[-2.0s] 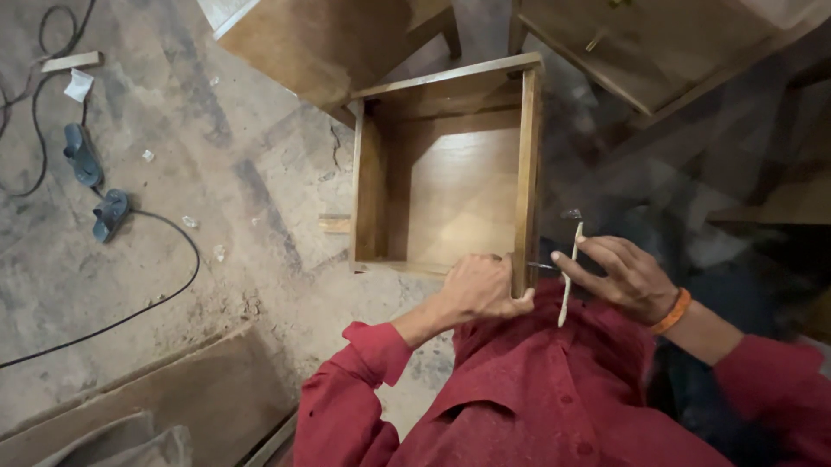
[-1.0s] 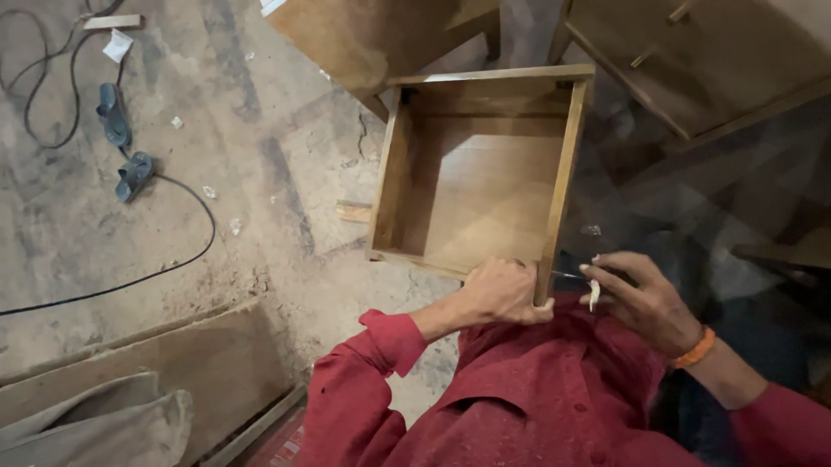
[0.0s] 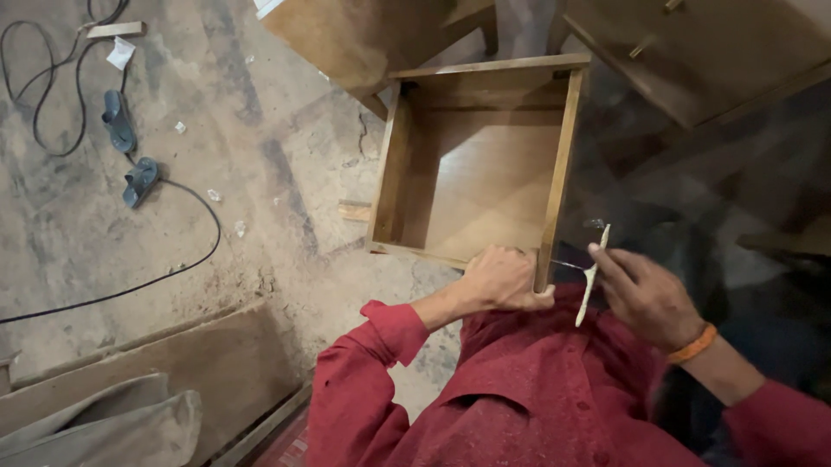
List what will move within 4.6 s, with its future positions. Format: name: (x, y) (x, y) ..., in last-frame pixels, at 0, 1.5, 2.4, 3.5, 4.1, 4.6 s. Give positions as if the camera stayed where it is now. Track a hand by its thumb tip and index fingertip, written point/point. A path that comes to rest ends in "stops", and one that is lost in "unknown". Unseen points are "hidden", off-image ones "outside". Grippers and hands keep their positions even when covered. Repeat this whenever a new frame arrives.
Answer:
wooden drawer: (476, 166) (464, 230) (460, 239) (454, 251) (447, 249) (468, 176)
white T-handle hex key: (590, 272) (574, 286) (583, 293) (584, 287) (576, 285) (590, 284)
left hand: (550, 292)/(523, 273) (539, 302)/(507, 275) (547, 316)/(523, 288) (546, 315)/(515, 290) (539, 315)/(509, 294) (554, 304)/(522, 283)
right hand: (607, 280)/(599, 245) (587, 288)/(567, 271) (569, 287)/(567, 283) (612, 304)/(585, 294) (588, 270)/(576, 262) (599, 276)/(592, 298)

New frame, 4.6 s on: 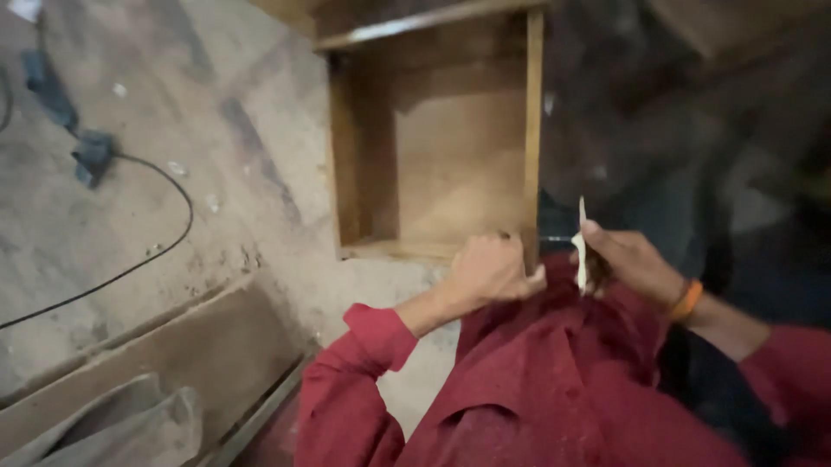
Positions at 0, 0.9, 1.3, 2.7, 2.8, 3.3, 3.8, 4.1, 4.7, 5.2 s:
wooden drawer: (438, 140) (461, 150) (459, 137) (462, 148) (459, 144) (452, 139) (454, 145) (468, 143) (467, 128) (460, 126)
white T-handle hex key: (579, 243) (582, 252) (587, 248) (599, 245) (598, 242) (586, 235) (585, 238) (589, 246) (591, 239) (590, 237)
left hand: (542, 269)/(507, 249) (544, 285)/(512, 269) (544, 279)/(513, 263) (566, 269)/(538, 230) (569, 270)/(536, 248) (557, 264)/(522, 240) (553, 263)/(522, 238) (552, 263)/(525, 238) (549, 262)/(529, 236) (547, 256)/(526, 237)
right hand: (587, 233)/(582, 256) (585, 265)/(572, 230) (588, 247)/(580, 235) (600, 233)/(603, 210) (608, 222)/(612, 199) (600, 231)/(603, 210) (587, 232)/(590, 228) (605, 237)/(608, 212) (608, 228)/(624, 191) (592, 249)/(592, 221)

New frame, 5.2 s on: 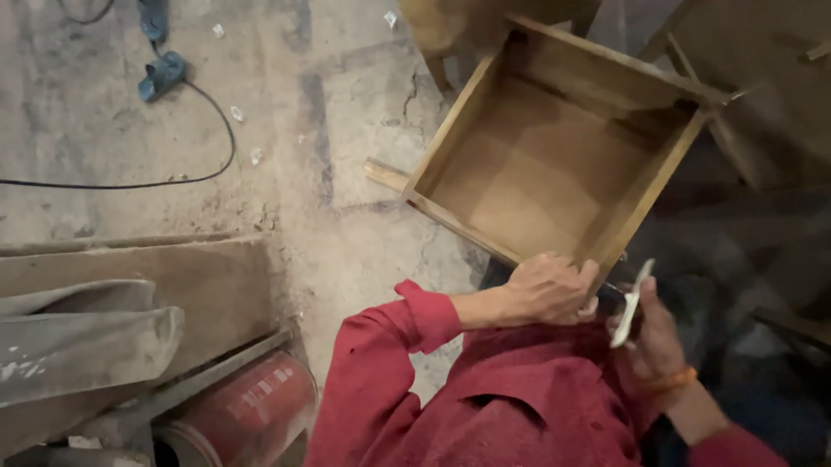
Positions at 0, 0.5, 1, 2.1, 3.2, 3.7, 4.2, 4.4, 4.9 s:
wooden drawer: (553, 156) (550, 163) (551, 163) (538, 155) (543, 159) (540, 161) (544, 167) (552, 171) (544, 175)
right hand: (628, 313)/(637, 287) (627, 324)/(641, 287) (643, 296)/(648, 275) (626, 300)/(637, 268) (621, 297)/(624, 280) (629, 286)/(619, 294) (615, 298)/(620, 292) (642, 301)/(646, 282) (618, 320)/(628, 292)

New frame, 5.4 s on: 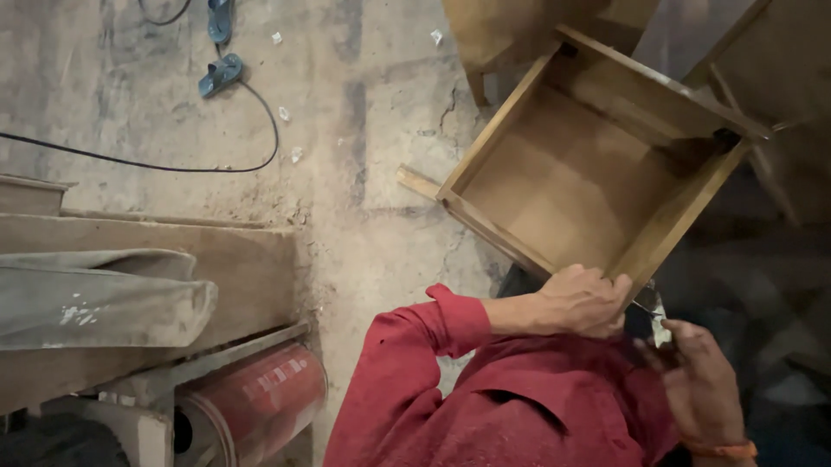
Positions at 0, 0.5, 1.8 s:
wooden drawer: (597, 166) (590, 183) (593, 179)
left hand: (617, 311)/(611, 288) (625, 320)/(608, 285) (618, 329)/(605, 296)
right hand: (677, 333)/(666, 324) (670, 325)/(650, 324) (680, 314)/(657, 310)

